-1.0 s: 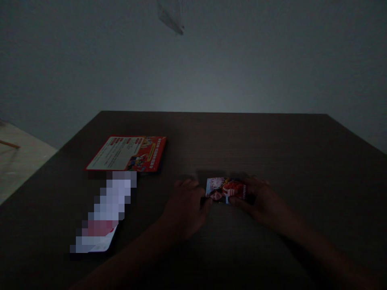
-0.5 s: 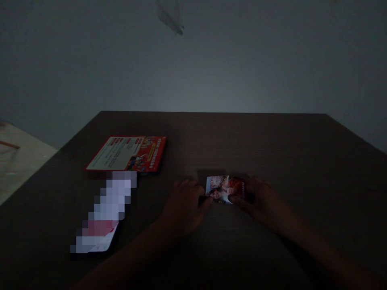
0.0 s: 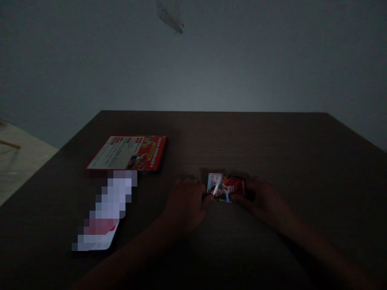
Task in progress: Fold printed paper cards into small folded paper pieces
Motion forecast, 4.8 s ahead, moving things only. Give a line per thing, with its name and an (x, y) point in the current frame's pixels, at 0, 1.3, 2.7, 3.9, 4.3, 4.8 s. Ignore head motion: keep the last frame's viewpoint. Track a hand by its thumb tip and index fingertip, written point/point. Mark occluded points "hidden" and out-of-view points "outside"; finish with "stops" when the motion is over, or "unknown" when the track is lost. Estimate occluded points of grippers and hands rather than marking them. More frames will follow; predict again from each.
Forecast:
left hand: (212, 196)/(205, 199) (212, 197)/(204, 201) (212, 198)/(204, 201) (204, 198)/(202, 196) (204, 198)/(201, 192) (206, 192)/(201, 192)
right hand: (233, 195)/(239, 198) (234, 194)/(231, 178) (228, 198)/(225, 193) (248, 198)/(246, 196) (240, 189)/(236, 177) (241, 187)/(239, 169)

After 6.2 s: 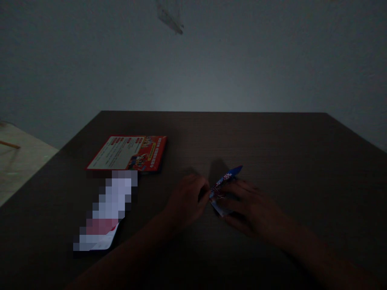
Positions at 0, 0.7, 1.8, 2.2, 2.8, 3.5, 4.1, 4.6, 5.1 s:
folded red and blue printed paper card: (224, 191) (226, 187) (229, 182) (230, 179) (232, 178) stops
left hand: (207, 193)/(207, 194) (206, 199)/(211, 196) (209, 197)/(215, 193) (221, 212)/(228, 195) (221, 211)/(228, 191) (223, 210)/(224, 190) (223, 209)/(224, 191) (223, 209)/(223, 193) (223, 209)/(222, 189)
right hand: (226, 217)/(215, 204) (227, 207)/(218, 202) (231, 192)/(230, 197) (232, 186)/(231, 191) (234, 184)/(232, 188) (235, 182)/(233, 186) (236, 181)/(235, 186) stops

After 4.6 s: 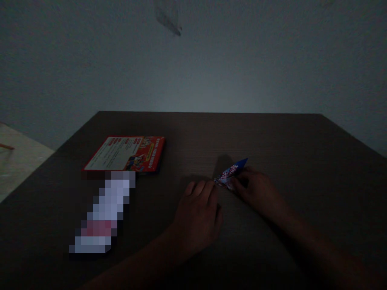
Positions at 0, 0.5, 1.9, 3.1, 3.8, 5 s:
left hand: (222, 208)/(222, 192) (221, 208)/(220, 188) (220, 206)/(218, 186) (220, 206)/(220, 184) (209, 199)/(217, 182) (207, 199)/(217, 182)
right hand: (234, 179)/(234, 185) (233, 179)/(235, 186) (234, 179)/(236, 186) (234, 179)/(236, 186) (224, 193)/(218, 185) (225, 195)/(219, 189)

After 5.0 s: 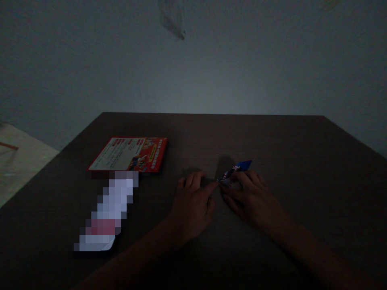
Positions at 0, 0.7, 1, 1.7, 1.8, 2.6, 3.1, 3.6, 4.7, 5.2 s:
folded red and blue printed paper card: (232, 175) (232, 176) (232, 176) (233, 177) (234, 177) (236, 180) (236, 182) (235, 183) (231, 192) (231, 197)
left hand: (210, 199)/(219, 183) (209, 199)/(219, 183) (209, 200)/(219, 182) (209, 200)/(219, 183) (209, 200)/(220, 182) (208, 200)/(219, 183) (210, 200)/(221, 186) (212, 193)/(218, 185) (222, 202)/(226, 195) (223, 206)/(225, 196)
right hand: (227, 195)/(221, 190) (228, 197)/(223, 193) (229, 196)/(224, 192) (235, 198)/(228, 194) (237, 199)/(230, 196) unknown

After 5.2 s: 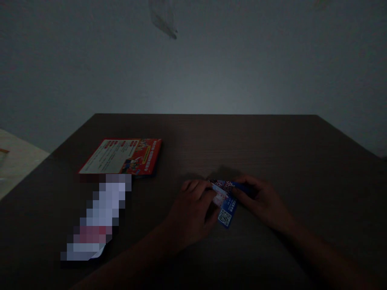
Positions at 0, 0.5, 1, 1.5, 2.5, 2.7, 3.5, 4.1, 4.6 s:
left hand: (217, 209)/(219, 198) (210, 208)/(220, 196) (209, 210)/(219, 195) (208, 208)/(218, 197) (222, 222)/(223, 200) (221, 221)/(222, 201) (219, 213)/(219, 204) (213, 207)/(214, 206) (217, 204)/(214, 204)
right hand: (233, 189)/(231, 188) (238, 190)/(230, 183) (235, 201)/(221, 192) (234, 209)/(217, 189) (233, 219)/(220, 192) (232, 220)/(219, 192) (233, 218)/(220, 198) (229, 208)/(222, 206) (228, 204)/(223, 205)

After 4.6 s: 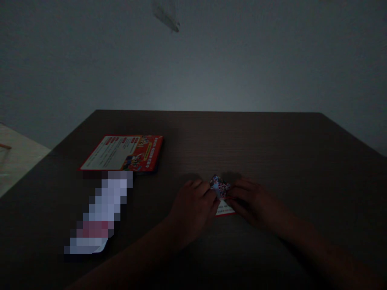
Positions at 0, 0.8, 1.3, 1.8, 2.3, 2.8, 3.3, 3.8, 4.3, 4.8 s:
left hand: (219, 201)/(215, 201) (217, 198)/(211, 200) (218, 197)/(211, 196) (218, 198)/(208, 198) (216, 198)/(205, 198) (212, 198)/(202, 197) (201, 198)/(192, 199) (196, 201)/(190, 203) (195, 201)/(191, 199) (230, 221)/(228, 199)
right hand: (230, 201)/(225, 202) (229, 198)/(231, 200) (226, 196)/(228, 193) (226, 196)/(228, 190) (227, 195)/(230, 189) (230, 195)/(232, 187) (236, 196)/(238, 188) (241, 196)/(242, 189) (242, 194)/(242, 192) (241, 191)/(242, 187)

